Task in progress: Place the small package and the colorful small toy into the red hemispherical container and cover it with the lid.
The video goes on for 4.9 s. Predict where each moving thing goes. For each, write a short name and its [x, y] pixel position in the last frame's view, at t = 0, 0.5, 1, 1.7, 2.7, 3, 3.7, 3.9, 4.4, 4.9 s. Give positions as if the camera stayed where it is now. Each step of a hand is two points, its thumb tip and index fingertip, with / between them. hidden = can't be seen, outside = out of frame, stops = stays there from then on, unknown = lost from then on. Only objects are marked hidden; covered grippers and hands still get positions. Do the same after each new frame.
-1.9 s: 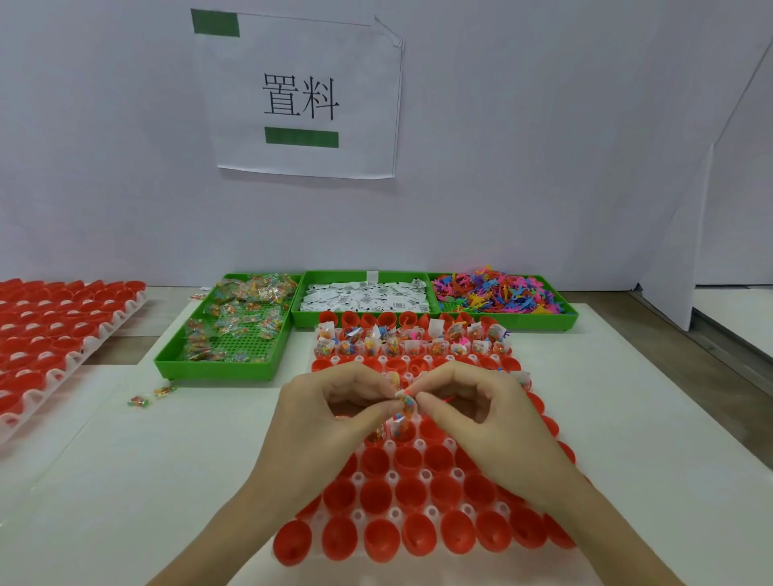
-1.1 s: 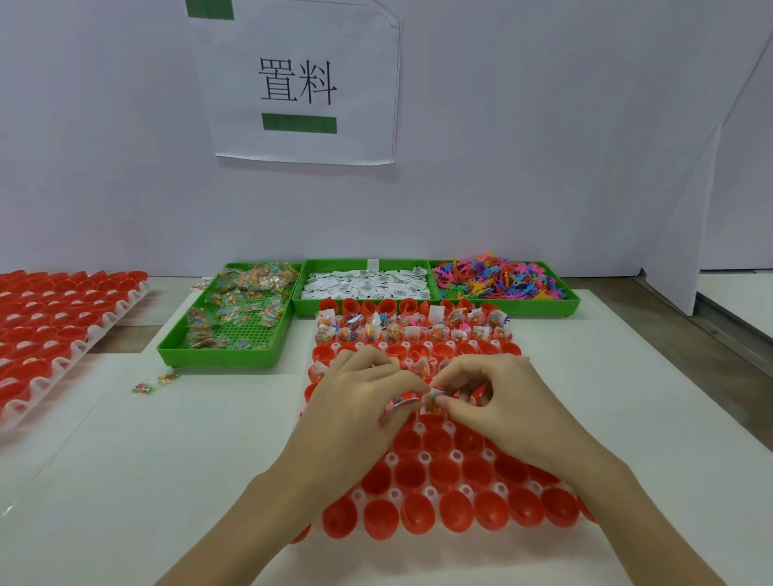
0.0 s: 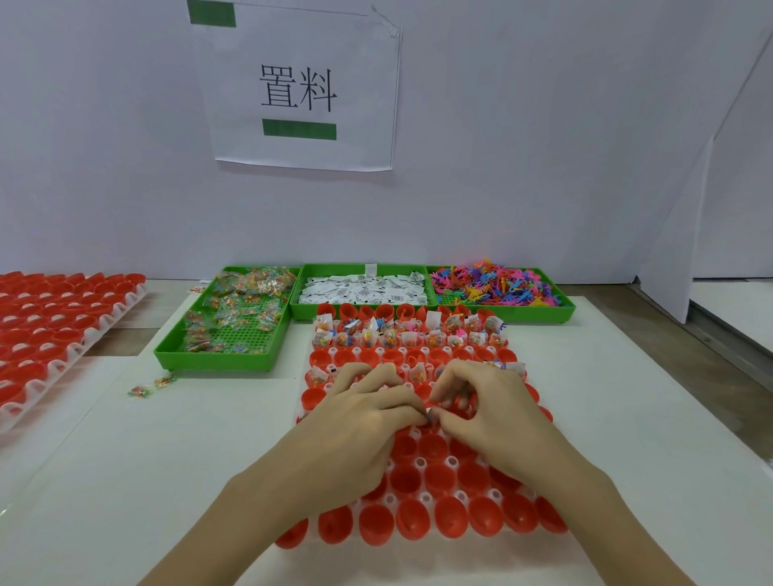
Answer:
small clear candy packet: hidden hidden hidden [262, 345] [336, 341] [326, 342] [322, 337] [323, 337] [319, 331] [343, 345]
white folded paper slip: hidden hidden hidden hidden hidden hidden hidden [400, 288] [422, 298] [464, 332]
left hand: [385, 429]/[425, 423] [382, 435]/[431, 416] [294, 338]/[297, 314] [259, 353]/[262, 350] [333, 348]/[330, 342] [329, 348]/[320, 342] [323, 344]/[312, 338] [324, 344]/[311, 338] [319, 342]/[314, 334] [341, 355]/[339, 345]
right hand: [433, 411]/[434, 403] [467, 393]/[430, 410] [460, 390]/[423, 405] [454, 376]/[423, 378] [427, 320]/[403, 323] [399, 282]/[393, 284] [403, 289]/[407, 297] [405, 284]/[400, 285] [423, 291]/[419, 292] [468, 338]/[464, 330]

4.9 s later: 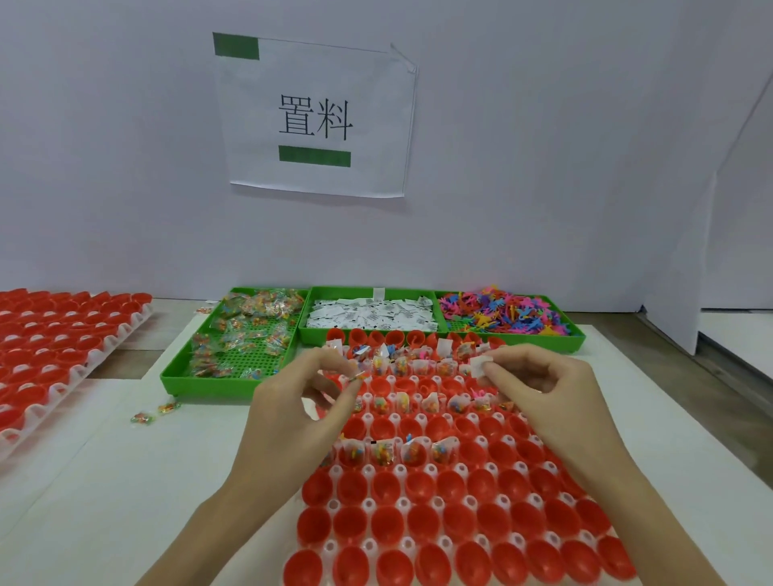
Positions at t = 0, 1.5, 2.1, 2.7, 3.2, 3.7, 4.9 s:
small clear candy packet: [359, 376] [403, 427] [391, 416] [378, 410] [375, 410] [387, 414] [422, 435]
white folded paper slip: [481, 365] [403, 421] [390, 412] [377, 407] [375, 407] [384, 407] [420, 428]
small blue plastic toy: hidden hidden hidden hidden [496, 311] [465, 360] [429, 425]
left hand: [355, 386]/[355, 377] [406, 431]/[406, 413] [392, 423]/[394, 413] [382, 416]/[382, 411] [381, 414]/[380, 412] [389, 421]/[379, 405] [428, 445]/[418, 416]
right hand: [485, 371]/[481, 363] [418, 419]/[406, 422] [461, 371]/[444, 368] [498, 324]/[500, 320] [498, 309]/[502, 313] [475, 358]/[478, 364] [437, 437]/[426, 415]

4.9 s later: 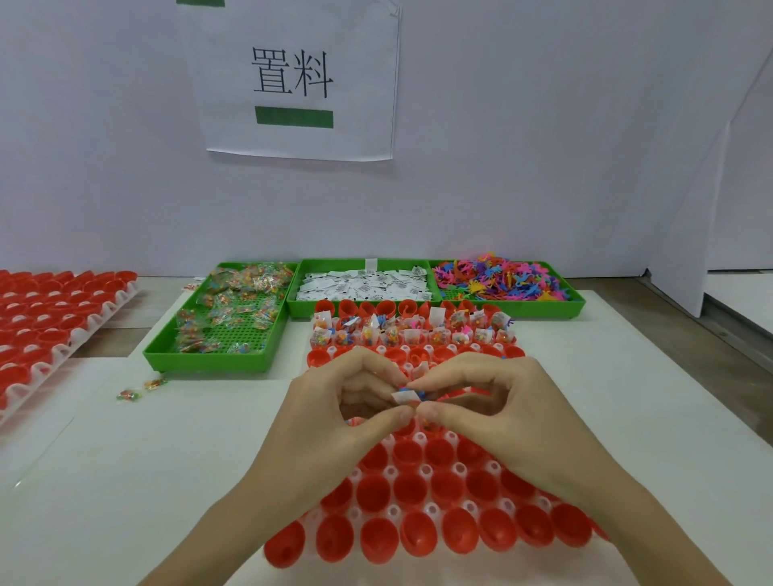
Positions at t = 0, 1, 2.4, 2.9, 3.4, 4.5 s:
small clear candy packet: [407, 402] [464, 416] [463, 422] [463, 421] hidden hidden
white folded paper slip: [406, 396] [464, 411] [463, 417] stops
left hand: [414, 413]/[403, 384] [470, 409]/[462, 394] [459, 406]/[464, 406] [472, 392]/[469, 392] [260, 346]/[251, 338] [224, 339]/[234, 335]
right hand: [422, 404]/[409, 382] [466, 417]/[470, 414] [516, 399]/[474, 422] [516, 388]/[476, 412] [506, 383]/[474, 405] [517, 374]/[480, 388]

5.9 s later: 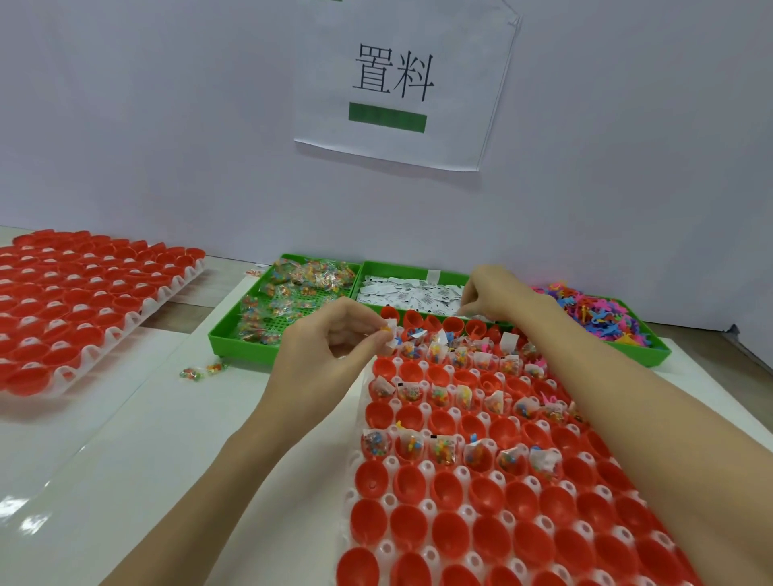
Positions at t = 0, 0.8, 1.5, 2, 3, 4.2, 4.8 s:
clear packet of yellow and multicolored candy: [391, 331] [425, 342] [506, 405] [505, 405] [460, 370] [487, 384] [529, 427]
white folded paper slip: hidden [521, 307] [512, 397] [507, 399] [461, 364] [488, 378] [527, 420]
small purple plastic toy: hidden hidden hidden hidden hidden [577, 345] [557, 410]
left hand: [387, 338]/[383, 330] [414, 353]/[415, 341] [495, 408]/[493, 397] [493, 408]/[501, 399] [450, 372]/[454, 363] [474, 385]/[480, 377] [518, 424]/[520, 411]
right hand: [459, 311]/[465, 309] [512, 311]/[511, 313] [516, 406]/[512, 399] [518, 408]/[502, 404] [559, 327]/[558, 320] [579, 335]/[570, 323] [544, 415]/[544, 398]

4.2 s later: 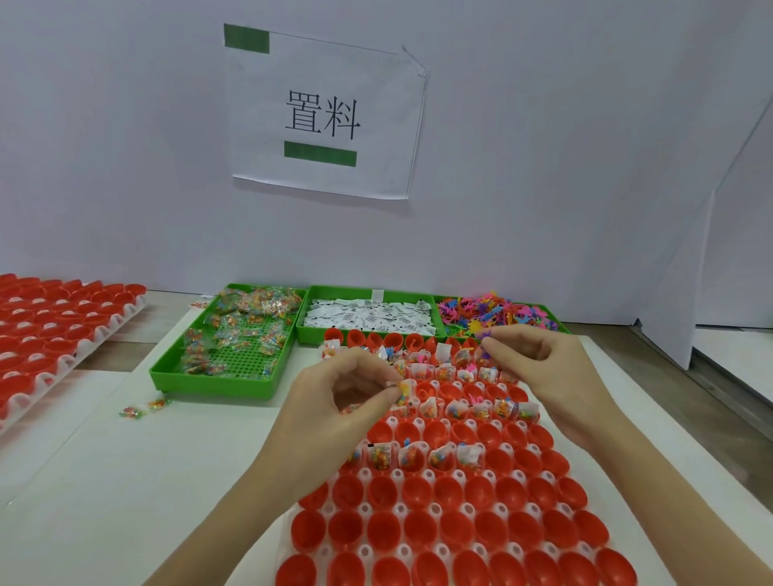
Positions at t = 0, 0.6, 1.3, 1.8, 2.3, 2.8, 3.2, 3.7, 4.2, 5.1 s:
clear packet of yellow and multicolored candy: [405, 391] [438, 425] [448, 430] [473, 430] [504, 458] [500, 465] [499, 463] stops
white folded paper slip: [408, 387] [441, 420] [451, 423] [475, 422] [505, 461] hidden hidden hidden hidden hidden
small purple plastic toy: [486, 350] [463, 408] [450, 406] [470, 411] [507, 436] [505, 448] [502, 447] [499, 445] stops
left hand: [398, 394]/[400, 386] [434, 424]/[434, 413] [442, 425]/[440, 417] [471, 430]/[468, 418] [513, 445]/[500, 438] [501, 456]/[499, 451] [510, 458]/[501, 458] [520, 447]/[503, 431] [452, 396]/[440, 387] [233, 399]/[240, 386]
right hand: [487, 341]/[481, 331] [458, 414]/[456, 399] [457, 418]/[454, 414] [480, 428]/[472, 418] [511, 447]/[505, 431] [507, 466]/[507, 450] [513, 458]/[506, 453] [506, 459]/[507, 458] [513, 397]/[507, 417] [505, 395]/[496, 412]

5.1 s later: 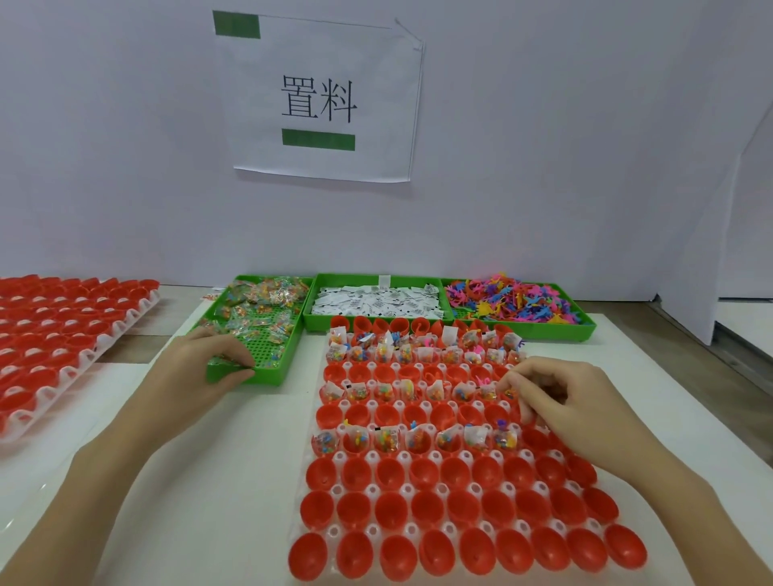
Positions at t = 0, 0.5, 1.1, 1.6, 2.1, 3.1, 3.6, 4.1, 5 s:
clear packet of blue and orange candy: [250, 369] [269, 324] hidden hidden hidden hidden [417, 393] [420, 399] [391, 387]
white folded paper slip: hidden hidden hidden hidden hidden [450, 350] [436, 385] [421, 393] [383, 381]
left hand: [243, 386]/[248, 374] [266, 334]/[270, 318] [348, 370]/[352, 374] [338, 380]/[348, 371] [340, 378]/[346, 372] [370, 379]/[368, 369] [407, 398]/[417, 385] [413, 402]/[410, 389] [388, 388]/[385, 389]
right hand: [509, 376]/[500, 393] [516, 365]/[504, 378] [440, 302]/[429, 305] [415, 316]/[418, 314] [429, 310]/[439, 315] [455, 349]/[450, 344] [444, 378]/[435, 374] [427, 389]/[412, 384] [532, 349]/[513, 346]

